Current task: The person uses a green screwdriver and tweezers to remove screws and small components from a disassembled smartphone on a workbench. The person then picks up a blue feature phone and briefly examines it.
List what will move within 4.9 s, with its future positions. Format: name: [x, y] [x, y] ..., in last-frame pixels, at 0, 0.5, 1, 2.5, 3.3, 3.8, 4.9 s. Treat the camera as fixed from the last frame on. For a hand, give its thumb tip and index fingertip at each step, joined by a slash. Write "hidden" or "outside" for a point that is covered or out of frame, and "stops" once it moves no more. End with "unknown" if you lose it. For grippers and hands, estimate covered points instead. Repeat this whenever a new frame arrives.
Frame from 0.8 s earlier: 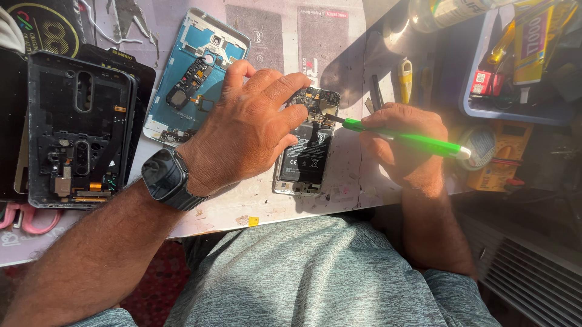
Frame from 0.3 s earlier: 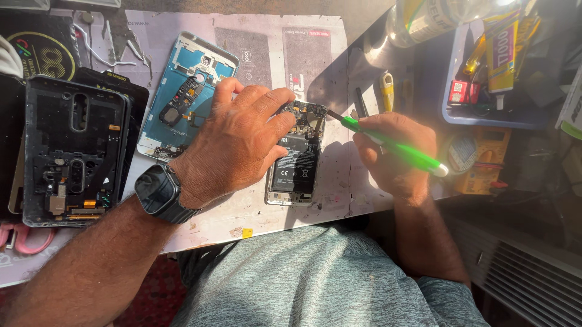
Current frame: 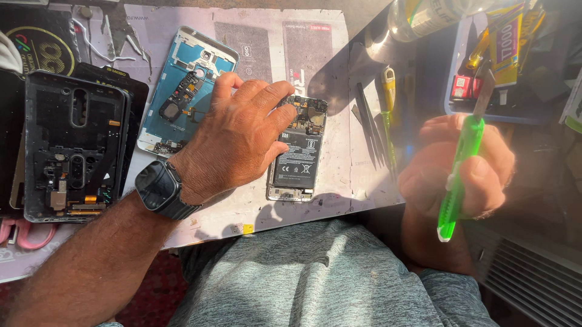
green-handled blade tool: [464, 159] [389, 135] [387, 135] [384, 129] [333, 168] [327, 183] [374, 150]
disassembled smartphone with exposed battery: [297, 149] [300, 145] [304, 142] [310, 159] [303, 169] [289, 173] hidden
left hand: [285, 153]/[294, 113] [286, 175]/[296, 108] [286, 175]/[297, 107] [288, 149]/[302, 90] [281, 181]/[248, 118] [285, 159]/[252, 114] unknown
right hand: [431, 159]/[468, 151] [360, 122]/[368, 109] [359, 129]/[362, 114] [375, 122]/[361, 106] [311, 172]/[320, 150] [307, 180]/[312, 166] [356, 146]/[359, 142]

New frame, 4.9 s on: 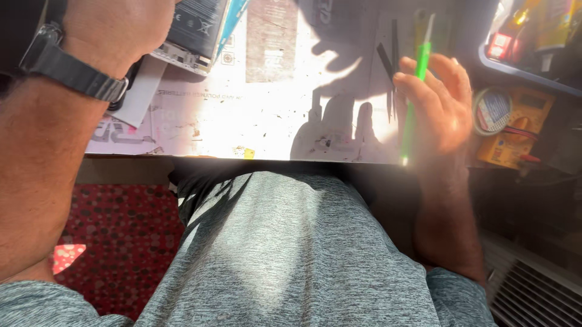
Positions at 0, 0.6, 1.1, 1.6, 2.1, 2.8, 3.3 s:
green-handled blade tool: [416, 91] [393, 88] [415, 67] stops
blue feature phone: hidden hidden hidden hidden outside [378, 41] [364, 41]
right hand: [396, 89]/[402, 80] [392, 94]/[380, 76] [420, 79]/[436, 50] outside outside [400, 83]/[369, 68] [380, 70]/[343, 52]

